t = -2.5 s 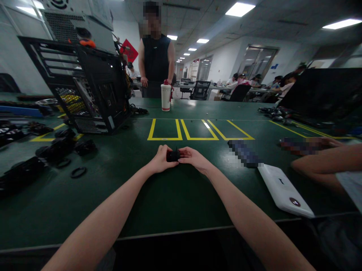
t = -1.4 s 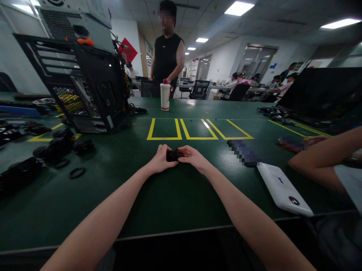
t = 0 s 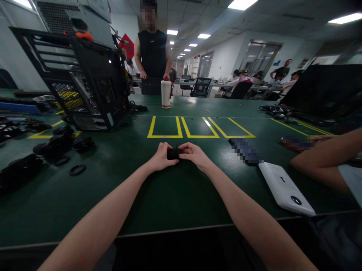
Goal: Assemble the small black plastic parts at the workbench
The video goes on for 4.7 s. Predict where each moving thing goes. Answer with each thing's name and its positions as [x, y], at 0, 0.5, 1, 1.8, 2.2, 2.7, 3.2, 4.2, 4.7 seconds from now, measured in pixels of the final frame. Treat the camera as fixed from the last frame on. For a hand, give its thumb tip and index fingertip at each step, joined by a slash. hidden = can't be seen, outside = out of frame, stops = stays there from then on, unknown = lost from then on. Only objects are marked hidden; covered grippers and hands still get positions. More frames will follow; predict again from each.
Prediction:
right hand: [180, 156]/[179, 148] [179, 154]/[177, 149] [180, 154]/[178, 146] [180, 152]/[177, 149] [181, 152]/[178, 147] [184, 146]/[179, 147] stops

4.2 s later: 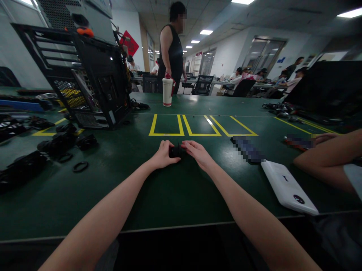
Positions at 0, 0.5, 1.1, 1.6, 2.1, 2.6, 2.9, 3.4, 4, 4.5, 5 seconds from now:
right hand: [188, 142]/[184, 142] [187, 142]/[184, 141] [188, 142]/[184, 141] [184, 145]/[182, 142] [187, 143]/[184, 141] [185, 143]/[182, 142] [184, 145]/[182, 143] [184, 145]/[182, 143] [182, 150]/[181, 143] stops

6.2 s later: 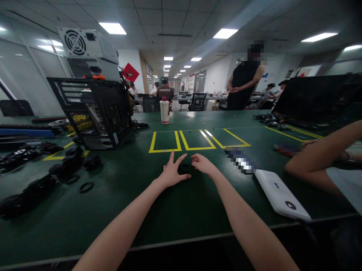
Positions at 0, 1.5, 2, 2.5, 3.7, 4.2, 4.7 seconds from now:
right hand: [193, 164]/[190, 159] [194, 161]/[192, 156] [192, 162]/[190, 157] [188, 164]/[186, 158] [180, 169]/[176, 163] [179, 174]/[177, 163] [179, 174]/[177, 162]

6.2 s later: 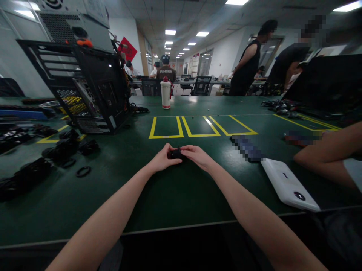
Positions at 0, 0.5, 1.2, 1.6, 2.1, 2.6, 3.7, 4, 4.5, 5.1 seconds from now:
left hand: [181, 161]/[176, 153] [180, 161]/[175, 152] [181, 161]/[175, 152] [181, 161]/[176, 149] [181, 161]/[177, 147] stops

